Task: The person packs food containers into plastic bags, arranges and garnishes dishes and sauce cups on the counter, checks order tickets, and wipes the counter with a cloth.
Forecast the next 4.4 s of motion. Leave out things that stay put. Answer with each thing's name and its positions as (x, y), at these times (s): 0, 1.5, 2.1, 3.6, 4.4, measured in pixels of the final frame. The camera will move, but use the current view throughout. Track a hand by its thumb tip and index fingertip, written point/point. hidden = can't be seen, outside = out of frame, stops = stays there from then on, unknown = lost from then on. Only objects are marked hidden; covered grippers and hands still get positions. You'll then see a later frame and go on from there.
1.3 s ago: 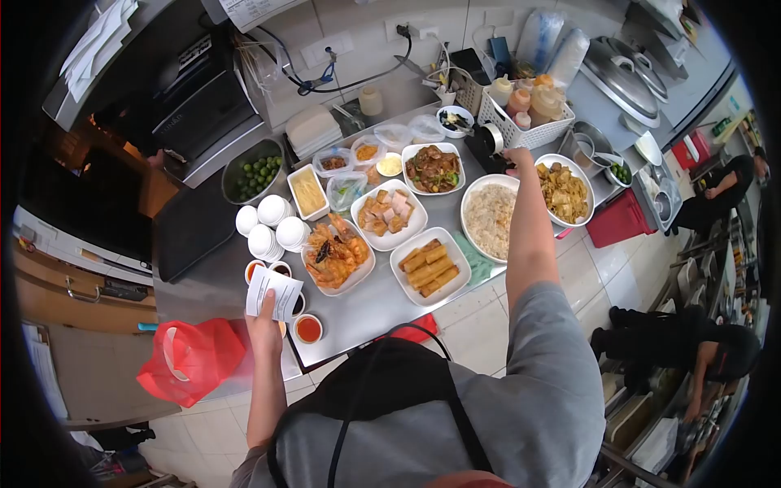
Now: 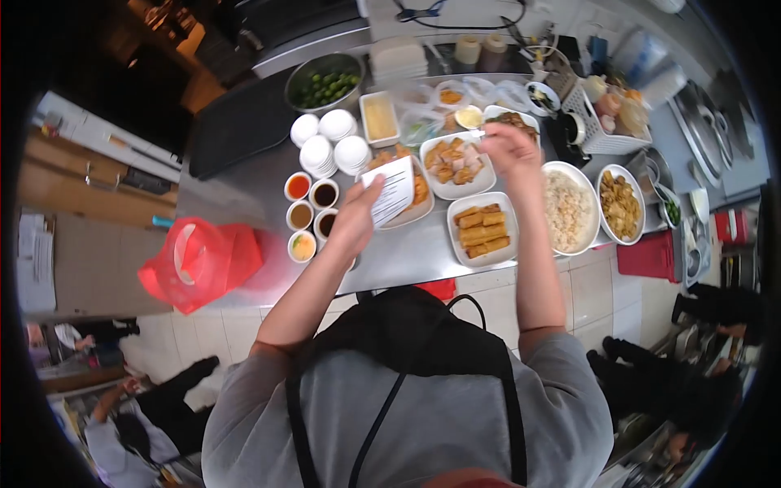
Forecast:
white paper receipt: (390, 190) (189, 273) (160, 292) hidden hidden
red plastic bag with food container: (203, 262) (197, 261) (205, 261) (182, 212) (193, 190)
left hand: (379, 176)/(393, 176) (141, 289)/(127, 272) (149, 286)/(144, 272) (126, 195)/(125, 182) (140, 179)/(137, 169)
right hand: (486, 143)/(486, 130) (181, 265)/(177, 254) (191, 256)/(201, 251) (378, 290)/(384, 286) (393, 295)/(417, 278)

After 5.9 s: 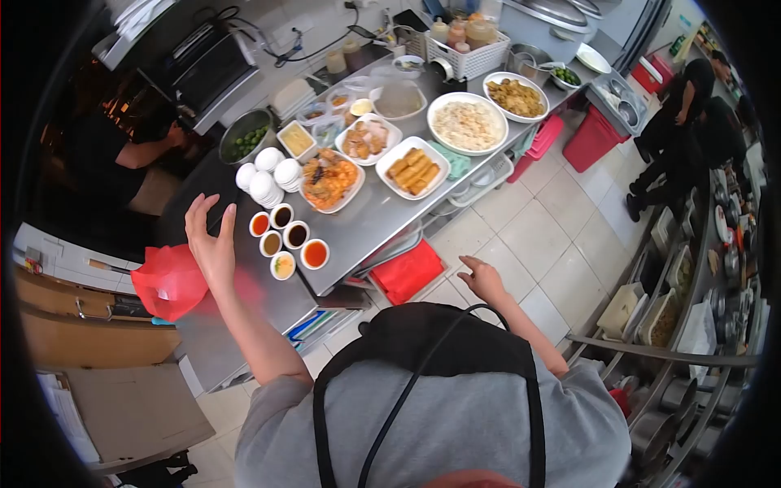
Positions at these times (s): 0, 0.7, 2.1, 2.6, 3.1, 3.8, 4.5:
white plate of stir-fried noodles: (515, 96) (515, 96) (434, 119) (315, 224) (305, 210) (316, 183) (335, 168)
left hand: (230, 208)/(216, 199) (330, 90)/(319, 79) (407, 104)/(409, 109) (282, 252)/(287, 241) (262, 236)/(271, 226) (273, 201)/(281, 191) (294, 181)/(302, 172)
right hand: (459, 275)/(462, 258) (511, 222)/(511, 212) (485, 89)/(468, 85) (328, 127)/(329, 129) (330, 136)/(326, 139) (289, 138)/(284, 137) (345, 105)/(334, 102)

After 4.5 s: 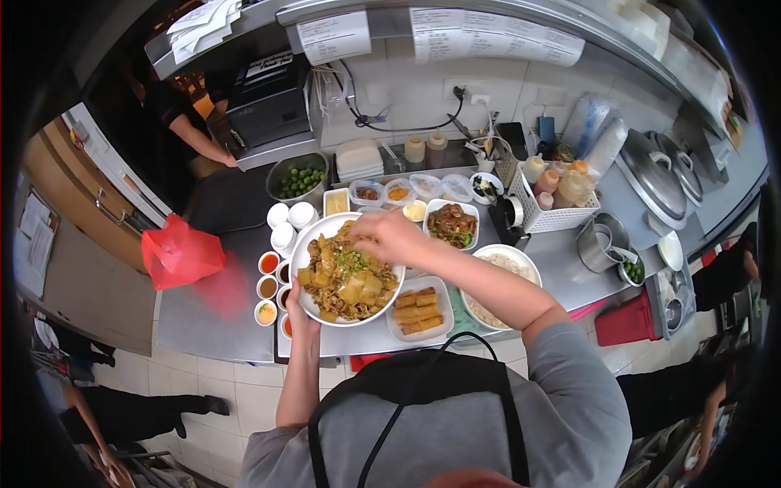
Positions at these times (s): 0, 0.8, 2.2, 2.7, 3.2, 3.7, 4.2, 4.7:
white plate of stir-fried noodles: (348, 270) (534, 288) (564, 269) stops
pinch of chopped green onions: (351, 261) (541, 280) (571, 275) stops
bamboo steamer of dumplings: hidden (169, 334) (169, 334) (169, 334) (167, 311) (169, 311) (192, 314) (195, 313)
bamboo steamer of dumplings: hidden (183, 340) (183, 340) (183, 340) (182, 321) (184, 320) (209, 325) (214, 323)
round white underplate: hidden (187, 341) (187, 341) (187, 341) (186, 323) (188, 323) (213, 327) (217, 325)
left hand: (293, 277)/(309, 267) (495, 283)/(490, 273) (430, 325)/(437, 321) (270, 365)/(274, 358) (195, 338)/(195, 341) (189, 333)/(182, 335) (214, 347)/(202, 343) (217, 344)/(206, 340)
right hand: (363, 247)/(356, 235) (583, 303)/(568, 297) (586, 305)/(585, 300) (590, 294)/(591, 290) (562, 284)/(563, 292) (552, 276)/(559, 267) (551, 257)/(551, 262) (502, 255)/(507, 251)

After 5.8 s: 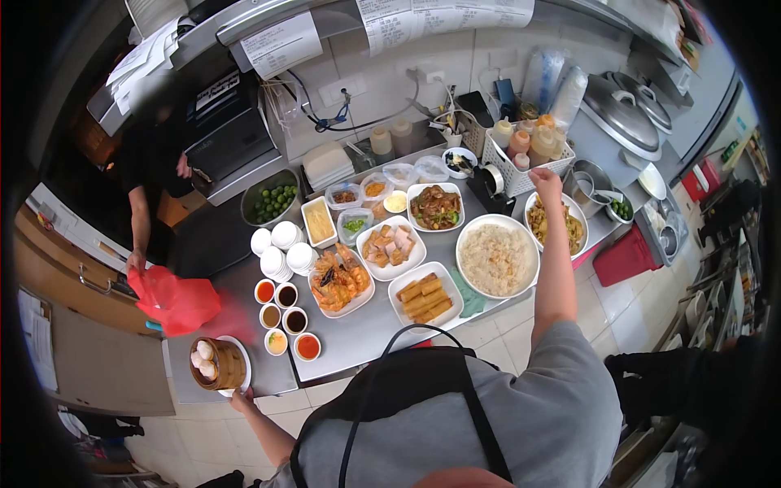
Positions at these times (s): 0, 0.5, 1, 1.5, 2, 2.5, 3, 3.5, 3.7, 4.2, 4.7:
left hand: (239, 387)/(231, 387) (221, 405)/(222, 404) (168, 379)/(166, 379) (172, 383)/(170, 383) (174, 378)/(171, 378) (175, 397)/(174, 397) (204, 379)/(212, 385) (189, 375)/(200, 383) (205, 376)/(208, 384) stops
right hand: (531, 174)/(534, 172) (460, 121)/(464, 115) (400, 66)/(399, 34) (413, 92)/(417, 58) (420, 104)/(421, 71) (514, 158)/(512, 150) (491, 168)/(490, 160) (503, 183)/(503, 177) (507, 190)/(505, 183) (530, 208)/(530, 200) (473, 221)/(470, 213)

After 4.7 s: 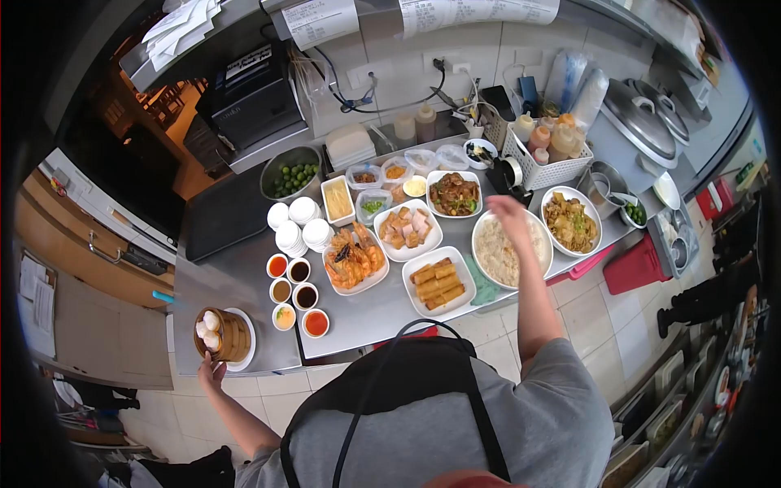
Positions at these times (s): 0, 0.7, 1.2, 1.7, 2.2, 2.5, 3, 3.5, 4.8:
bamboo steamer of dumplings: (212, 332) (213, 332) (212, 331) (213, 331) (213, 330) (200, 335) (296, 334) (370, 320) (379, 315)
left hand: (206, 351)/(211, 353) (205, 350)/(211, 353) (205, 350)/(212, 354) (206, 350)/(208, 352) (211, 348)/(211, 352) (195, 352)/(200, 359) (273, 345)/(277, 344) (349, 326)/(344, 327) (234, 382)/(244, 391)
right hand: (492, 207)/(489, 200) (372, 295)/(368, 288) (394, 169)/(403, 136) (424, 52)/(422, 28) (451, 67)/(444, 50) (452, 65)/(446, 51) (401, 150)/(390, 135) (433, 179)/(426, 164) (416, 127)/(423, 114)

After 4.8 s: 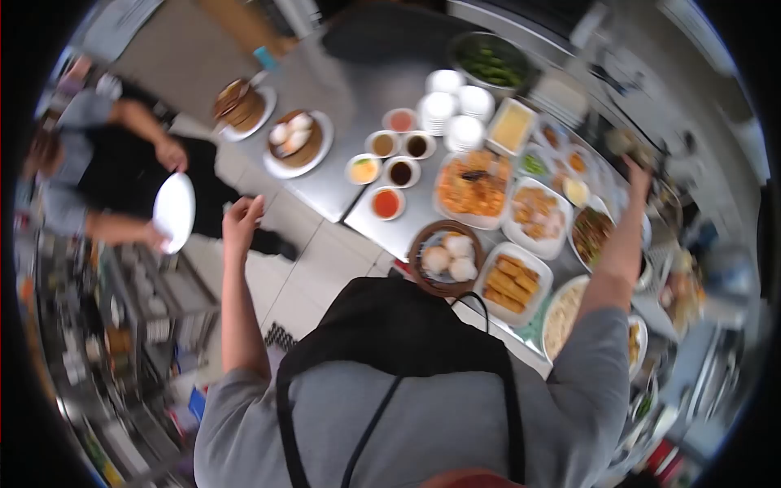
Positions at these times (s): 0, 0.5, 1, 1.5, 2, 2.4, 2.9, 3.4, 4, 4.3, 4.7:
bamboo steamer of dumplings: (445, 257) (445, 257) (445, 257) (446, 258) (295, 215) (288, 202) (287, 216) (319, 237) (438, 273) (438, 267) (419, 267)
round white underplate: (173, 212) (173, 212) (173, 212) (173, 212) (173, 212) (173, 212) (281, 229) (307, 257) (429, 284) (432, 276) (413, 269)
squeeze bottle of dark red sauce: (635, 151) (654, 214) (589, 379) (536, 363) (518, 350) (490, 346) (482, 356) (499, 369) (556, 399) (573, 334) (412, 129)
left hand: (260, 197)/(263, 210) (202, 200)/(202, 206) (242, 185)/(241, 179) (421, 247)/(419, 236) (270, 199)/(278, 189) (264, 190)/(272, 180) (269, 197)/(282, 182) (307, 203)/(329, 198) (416, 246)/(418, 240) (416, 244)/(409, 224) (370, 218)/(369, 197)
right hand: (626, 154)/(640, 151) (664, 205)/(682, 210) (622, 378)/(647, 365) (557, 354)/(597, 340) (536, 339)/(570, 327) (505, 336)/(544, 325) (501, 349)/(540, 343) (517, 364)/(550, 358) (563, 393)/(594, 389) (566, 329)/(610, 312) (396, 143)/(418, 94)

